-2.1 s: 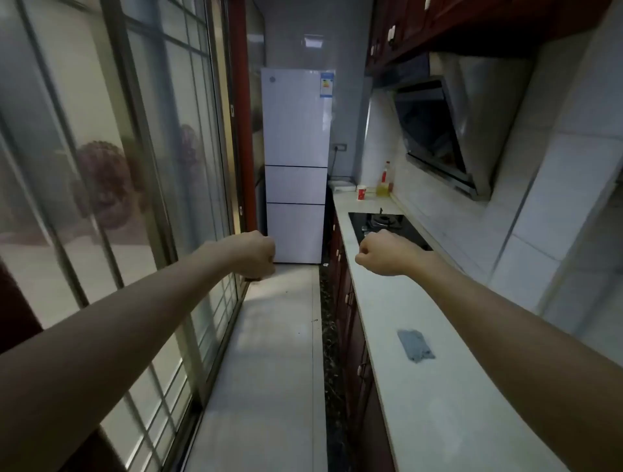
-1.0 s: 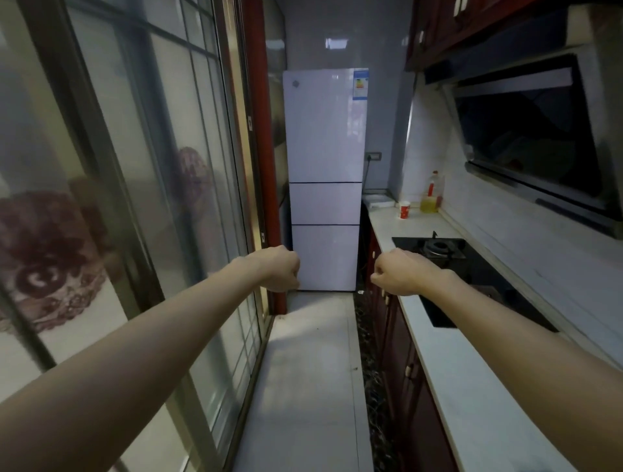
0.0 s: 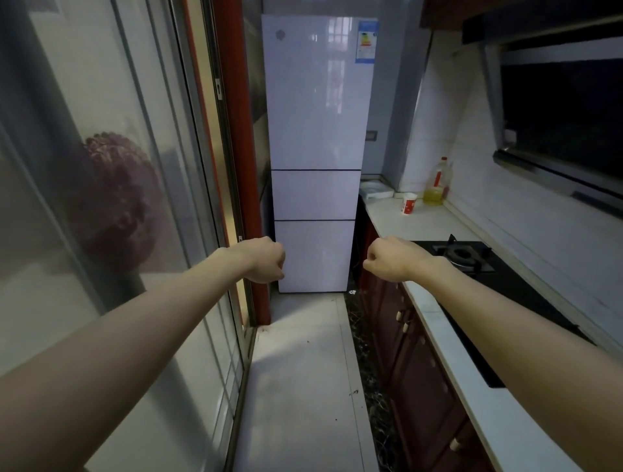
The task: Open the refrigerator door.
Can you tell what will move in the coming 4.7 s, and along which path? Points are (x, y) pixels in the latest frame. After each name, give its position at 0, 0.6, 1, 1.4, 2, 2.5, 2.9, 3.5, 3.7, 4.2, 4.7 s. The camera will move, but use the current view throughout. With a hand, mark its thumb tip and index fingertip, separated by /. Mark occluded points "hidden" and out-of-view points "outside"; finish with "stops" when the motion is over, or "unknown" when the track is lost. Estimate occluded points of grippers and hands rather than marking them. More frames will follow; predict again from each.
upper refrigerator door: (318, 97) (318, 97) (318, 97) (318, 97) (318, 97) (318, 97) (318, 97) (302, 103) (303, 106) (307, 112) (318, 111)
left hand: (284, 271)/(273, 276) (313, 219)/(305, 223) (318, 201)/(309, 206) (308, 194)/(301, 199) (291, 173)/(285, 179) (287, 158)/(284, 160) (277, 164)/(273, 168) (274, 154)/(270, 151) (276, 154)/(272, 155) (272, 162)/(276, 152) (280, 168)/(284, 167)
right hand: (369, 259)/(384, 268) (367, 218)/(375, 225) (372, 201)/(379, 206) (349, 191)/(353, 196) (331, 167)/(335, 171) (319, 154)/(322, 154) (304, 151)/(306, 154) (268, 127)/(267, 127) (270, 131)/(270, 128) (271, 135)/(270, 130) (283, 139)/(285, 138)

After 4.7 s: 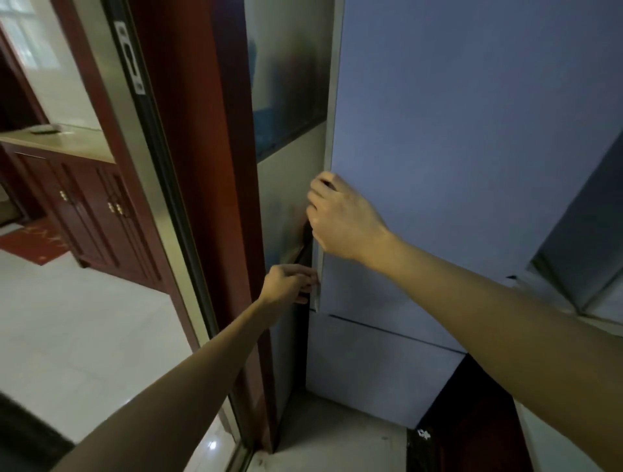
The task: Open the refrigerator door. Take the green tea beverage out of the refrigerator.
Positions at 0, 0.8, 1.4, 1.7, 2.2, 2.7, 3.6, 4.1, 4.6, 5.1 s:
upper refrigerator door: (453, 151) (549, 196) outside outside outside outside stops
left hand: (307, 281)/(316, 280) (377, 289)/(386, 281) (428, 290)/(438, 291) (450, 275)/(468, 288) (441, 248)/(444, 254) (432, 177)/(433, 181) (462, 137)/(459, 138) (492, 131)/(461, 124) (492, 129)/(465, 122) (494, 134)/(464, 125)
right hand: (319, 220)/(329, 214) (372, 298)/(377, 297) (447, 301)/(456, 309) (457, 272)/(466, 279) (491, 253)/(493, 261) (467, 184)/(470, 189) (473, 157)/(476, 157) (469, 157)/(473, 156) (465, 158)/(466, 158) (466, 161)/(467, 164)

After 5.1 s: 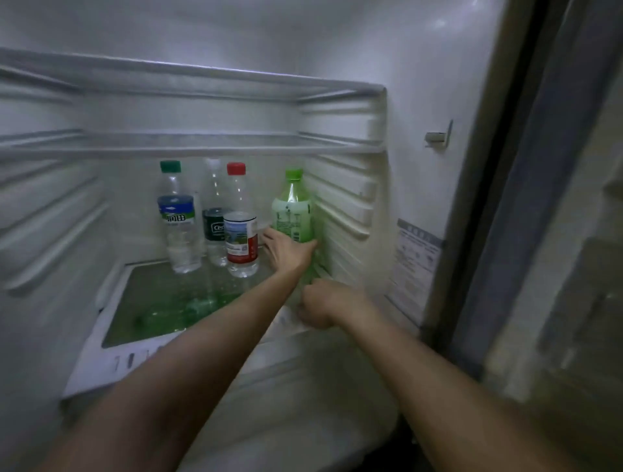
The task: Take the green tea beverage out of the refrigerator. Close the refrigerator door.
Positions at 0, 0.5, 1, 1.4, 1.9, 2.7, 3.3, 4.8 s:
upper refrigerator door: (569, 263) (569, 263) (569, 263) (569, 263) (569, 263) (569, 263) (581, 375) (349, 319)
green tea bottle: (294, 219) (295, 236) (269, 277) (235, 379) outside hidden hidden hidden
green bottle cap: (294, 174) (293, 179) (253, 211) (200, 312) hidden hidden hidden hidden
left hand: (319, 241)/(273, 231) (316, 257)/(274, 235) (299, 305)/(256, 278) (296, 418)/(223, 369) outside unknown
right hand: (303, 305)/(305, 302) (320, 330)/(325, 318) (334, 386)/(341, 380) outside outside unknown

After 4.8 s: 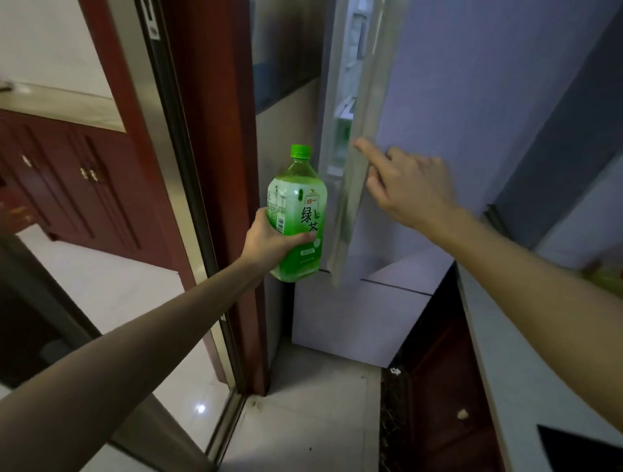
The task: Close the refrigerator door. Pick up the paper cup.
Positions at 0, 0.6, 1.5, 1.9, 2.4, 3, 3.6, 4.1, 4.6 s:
upper refrigerator door: (458, 117) (426, 114) (417, 115) (396, 154) stops
green tea bottle: (297, 218) (291, 193) (352, 173) (369, 180) (426, 214) (499, 240) (526, 265) (534, 265) (549, 269)
green bottle cap: (301, 152) (282, 139) (358, 131) (381, 142) (451, 181) (534, 210) (560, 243) (565, 247) (581, 252)
red and white paper cup: hidden hidden hidden (567, 284) (567, 284) (567, 284) (567, 284) (567, 283) (577, 291)
left hand: (317, 236)/(285, 216) (309, 201)/(286, 195) (368, 182)/(343, 175) (379, 191)/(359, 178) (426, 231)/(418, 212) (506, 256)/(491, 237) (529, 279)/(518, 260) (536, 277)/(525, 261) (551, 281)/(539, 265)
right hand: (375, 169)/(363, 138) (362, 158)/(342, 136) (396, 155)/(387, 145) (407, 163)/(398, 154) (497, 239)/(497, 236) (555, 310)/(557, 314) (570, 319)/(597, 313) (546, 292)/(592, 296) (561, 300)/(602, 311)

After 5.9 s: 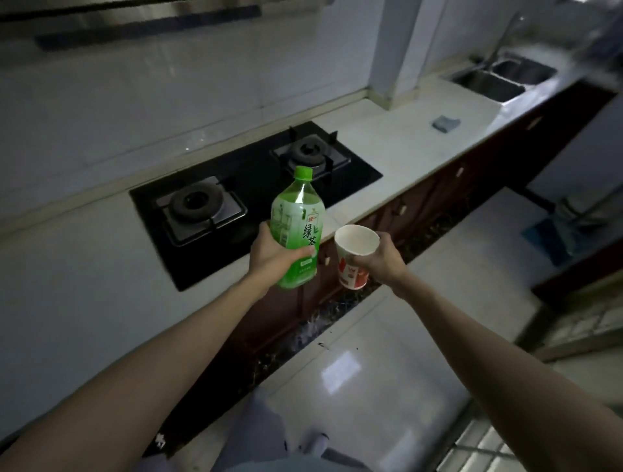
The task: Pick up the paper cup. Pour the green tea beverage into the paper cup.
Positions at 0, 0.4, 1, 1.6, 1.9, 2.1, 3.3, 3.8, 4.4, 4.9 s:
green tea bottle: (297, 231) (373, 208) (422, 152) (460, 129) (464, 132) (459, 128) (425, 103) (434, 99) (438, 88) (447, 75)
green bottle cap: (304, 173) (396, 161) (449, 112) (477, 88) (475, 93) (468, 91) (415, 79) (422, 77) hidden hidden
red and white paper cup: (355, 256) (419, 233) (465, 177) (524, 142) (516, 145) (505, 139) (435, 95) (440, 102) stops
left hand: (315, 250)/(283, 227) (384, 226)/(360, 198) (428, 167)/(408, 144) (475, 141)/(447, 125) (479, 141)/(451, 129) (474, 137)/(448, 125) (440, 107)/(417, 105) (449, 103)/(426, 102) (446, 100)/(428, 84) (456, 86)/(438, 69)
right hand: (345, 258)/(369, 236) (406, 238)/(417, 228) (450, 181)/(470, 177) (508, 148)/(507, 144) (503, 149)/(501, 146) (492, 145)/(492, 141) (431, 105)/(432, 99) (442, 112)/(435, 97) (444, 54)/(456, 69) (458, 42)/(472, 48)

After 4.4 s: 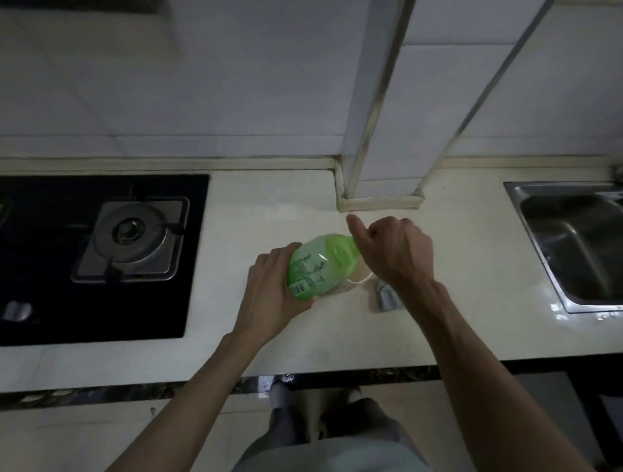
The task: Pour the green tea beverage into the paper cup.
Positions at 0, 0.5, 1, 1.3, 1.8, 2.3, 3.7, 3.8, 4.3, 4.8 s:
green tea bottle: (316, 268) (322, 263) (343, 268) (345, 253) (340, 261) (331, 266) (332, 277) (332, 277) (314, 282) (301, 277)
green bottle cap: hidden hidden (422, 220) (407, 211) (400, 221) (392, 232) (392, 236) (393, 236) (418, 221) (414, 260)
left hand: (314, 300)/(300, 249) (321, 300)/(309, 241) (343, 307)/(337, 239) (348, 289)/(336, 224) (346, 297)/(332, 234) (332, 300)/(323, 239) (332, 311)/(325, 250) (331, 312)/(326, 251) (318, 315)/(312, 258) (305, 299)/(299, 246)
right hand: (354, 213)/(374, 252) (376, 209)/(397, 244) (398, 205)/(422, 232) (403, 215)/(401, 207) (400, 207)/(402, 215) (395, 243)/(382, 219) (391, 245)/(380, 221) (392, 247)/(382, 228) (414, 229)/(411, 213) (408, 267)/(407, 252)

